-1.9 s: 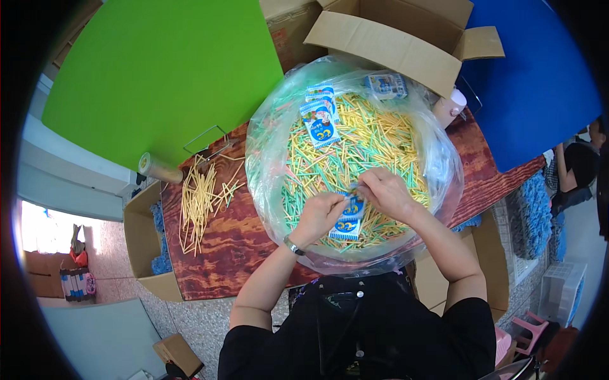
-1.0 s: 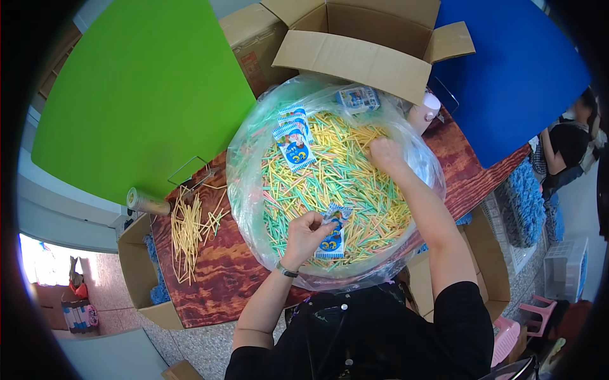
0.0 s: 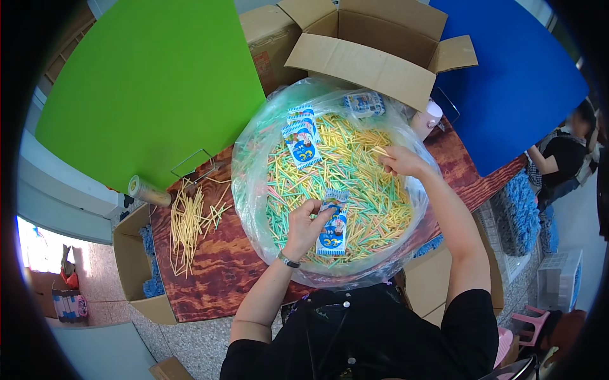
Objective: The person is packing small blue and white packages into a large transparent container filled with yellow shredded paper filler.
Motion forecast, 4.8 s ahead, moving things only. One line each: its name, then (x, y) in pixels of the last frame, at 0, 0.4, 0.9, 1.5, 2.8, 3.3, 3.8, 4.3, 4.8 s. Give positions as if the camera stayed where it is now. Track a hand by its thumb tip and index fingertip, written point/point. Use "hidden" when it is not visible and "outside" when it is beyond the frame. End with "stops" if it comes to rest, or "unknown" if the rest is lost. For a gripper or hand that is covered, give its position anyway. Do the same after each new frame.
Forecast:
blue and white packet: (333, 204) (331, 199) (326, 200) (331, 188) (302, 153) stops
blue and white packet: (332, 236) (332, 236) (332, 236) (332, 236) (332, 226) (333, 214) (335, 208) (332, 207) (325, 202)
bunch of yellow candy straws: (383, 156) (379, 172) (349, 188) hidden hidden hidden hidden hidden hidden
left hand: (331, 212)/(326, 210) (328, 209)/(322, 204) (327, 207)/(319, 201) (327, 205)/(322, 190) (329, 235)/(319, 213) (331, 225)/(326, 224) (336, 218)/(326, 222) (332, 217)/(322, 221) (328, 214)/(321, 218)
right hand: (379, 163)/(386, 166) (374, 175)/(368, 182) (357, 196)/(361, 189) (356, 184)/(343, 163) (345, 215)/(346, 208) (342, 215)/(342, 208) (373, 148)/(376, 137) (372, 141)/(376, 132) (379, 147)/(380, 144)

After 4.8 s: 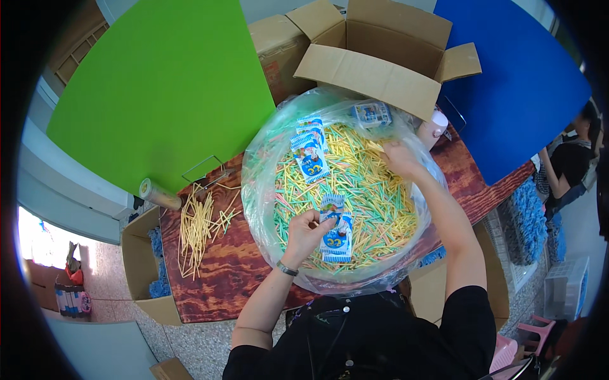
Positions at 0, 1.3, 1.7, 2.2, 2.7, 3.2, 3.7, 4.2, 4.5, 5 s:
blue and white packet: (331, 209) (330, 202) (336, 200) (328, 186) (317, 160) (321, 169) stops
blue and white packet: (337, 240) (337, 240) (337, 240) (337, 240) (337, 230) (337, 218) (336, 212) (332, 211) (332, 208) (352, 177)
bunch of yellow candy straws: (380, 148) (350, 193) (348, 194) hidden hidden hidden hidden hidden hidden hidden
bunch of yellow candy straws: hidden hidden hidden hidden hidden hidden hidden hidden (384, 146) (381, 200)
left hand: (334, 221)/(327, 225) (327, 208)/(321, 208) (326, 207)/(325, 203) (321, 192)/(325, 188) (311, 161)/(304, 163) (334, 226)/(334, 228) (335, 222)/(328, 227) (333, 221)/(325, 226) (333, 220)/(325, 224) (356, 178)/(360, 175)
right hand: (385, 156)/(386, 153) (362, 197)/(374, 197) (368, 198)/(373, 196) (347, 187)/(340, 168) (342, 223)/(347, 210) (339, 219)/(342, 215) (376, 152)/(378, 148) (378, 150)/(381, 143) (384, 153)/(385, 144) (376, 195)/(373, 202)

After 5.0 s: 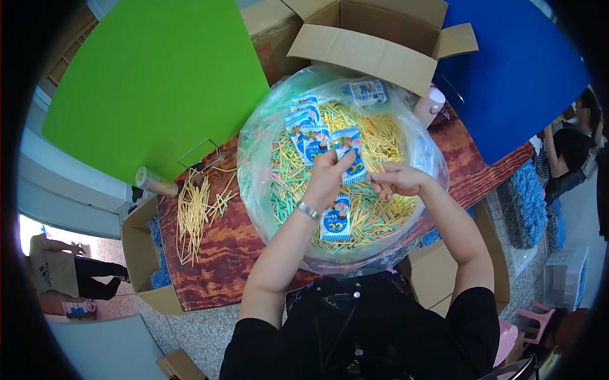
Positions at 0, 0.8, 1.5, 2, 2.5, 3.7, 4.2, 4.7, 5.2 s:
blue and white packet: (348, 155) (346, 187) (332, 185) (331, 185) (327, 175) (306, 134) (305, 124) (305, 129) (305, 129)
blue and white packet: (335, 218) (335, 218) (335, 218) (335, 218) (335, 218) (335, 218) (335, 218) (329, 212) (335, 203)
bunch of yellow candy straws: (379, 179) (372, 157) (350, 177) (344, 179) hidden hidden hidden hidden hidden
left hand: (352, 156)/(356, 153) (347, 189)/(352, 183) (330, 192)/(324, 188) (330, 191)/(327, 184) (330, 186)/(324, 171) (310, 146)/(291, 126) (305, 140)/(290, 119) (318, 185)/(308, 171) (329, 215)/(325, 209)
right hand: (373, 174)/(370, 182) (366, 159)/(361, 157) (362, 183)/(367, 173) (361, 183)/(356, 167) (339, 170)/(332, 157) (317, 112)/(320, 99) (337, 142)/(334, 134) (347, 202)/(349, 196) (346, 206)/(346, 196)

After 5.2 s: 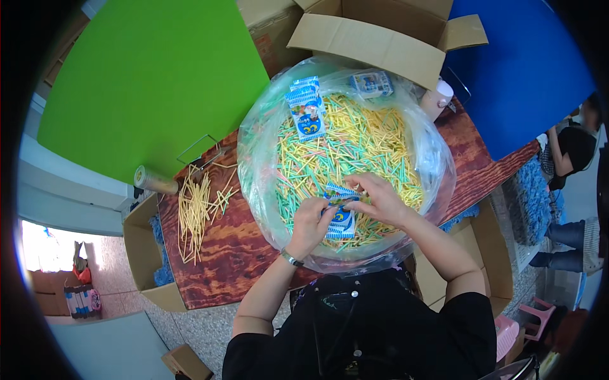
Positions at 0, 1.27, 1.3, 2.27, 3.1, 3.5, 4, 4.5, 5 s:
blue and white packet: (341, 199) (339, 197) (339, 196) (370, 150) (372, 188) (372, 190) (350, 182) (344, 185) (336, 169)
bunch of yellow candy straws: hidden hidden hidden (373, 188) (381, 173) (385, 165) (386, 165) (366, 178) hidden
left hand: (335, 210)/(330, 204) (335, 205)/(323, 207) (335, 205)/(323, 207) (365, 145)/(370, 145) (354, 176)/(362, 168) (362, 186)/(372, 180) (346, 187)/(337, 188) (334, 189)/(331, 185) (345, 187)/(331, 166)
right hand: (352, 201)/(352, 191) (348, 134)/(352, 126) (348, 134)/(353, 127) (367, 180)/(360, 185) (395, 155)/(384, 165) (376, 163)/(370, 158) (385, 180)/(392, 170) (384, 183)/(387, 174) (363, 168)/(342, 125)

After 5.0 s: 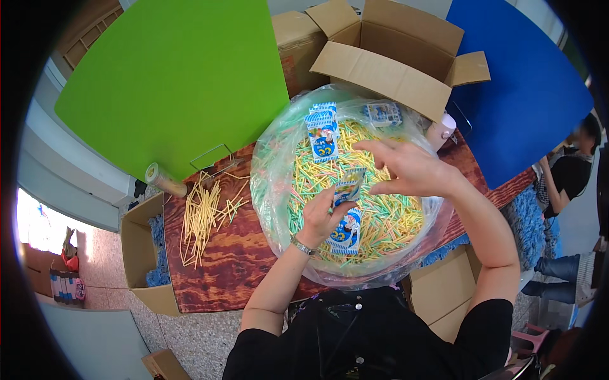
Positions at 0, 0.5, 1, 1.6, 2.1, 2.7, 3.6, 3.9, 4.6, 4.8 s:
blue and white packet: (348, 188) (326, 148) stops
blue and white packet: (345, 233) (345, 233) (341, 224) (351, 218) (354, 214) (354, 212) (352, 207) (362, 179) (389, 175) (384, 201)
bunch of yellow and green candy straws: hidden hidden hidden hidden hidden hidden (391, 150) (398, 172) (386, 212) (393, 187)
left hand: (353, 206)/(342, 186) (329, 178)/(312, 156) (333, 177)/(328, 162) (345, 220)/(336, 223) (347, 215)/(339, 210) (353, 219)/(341, 224) (351, 216)/(342, 221) (362, 184)/(364, 177) (381, 173)/(384, 173) (379, 197)/(383, 195)
right hand: (373, 188)/(358, 149) (332, 143)/(336, 141) (349, 215)/(354, 207) (355, 211)/(357, 203) (362, 208)/(360, 201) (386, 166)/(385, 163) (396, 156)/(399, 153) (395, 172)/(393, 179) (380, 195)/(377, 198) (394, 175)/(386, 182)

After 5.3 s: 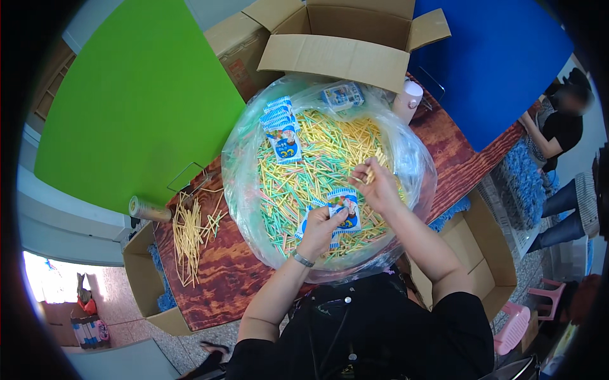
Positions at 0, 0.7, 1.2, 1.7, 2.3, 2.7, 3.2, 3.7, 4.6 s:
blue and white packet: (344, 210) (334, 212) (329, 216) (326, 196) (335, 202) (321, 196) (316, 199) (314, 200) (310, 196)
bunch of yellow and green candy straws: (373, 167) (388, 166) (382, 170) (362, 183) (357, 171) (362, 162) (344, 187) (333, 187) (331, 180)
left hand: (346, 211)/(352, 209) (337, 215)/(342, 216) (331, 216)/(335, 215) (330, 199)/(336, 196) (338, 204)/(344, 199) (329, 204)/(327, 200) (324, 205)/(310, 203) (320, 208)/(308, 203) (317, 203)/(303, 203)
right hand: (371, 161)/(361, 167) (381, 173)/(383, 170) (381, 175)/(386, 171) (361, 174)/(355, 180) (349, 172)/(342, 168) (354, 174)/(351, 177) (347, 201)/(352, 188) (340, 196)/(347, 185) (332, 194)/(341, 187)

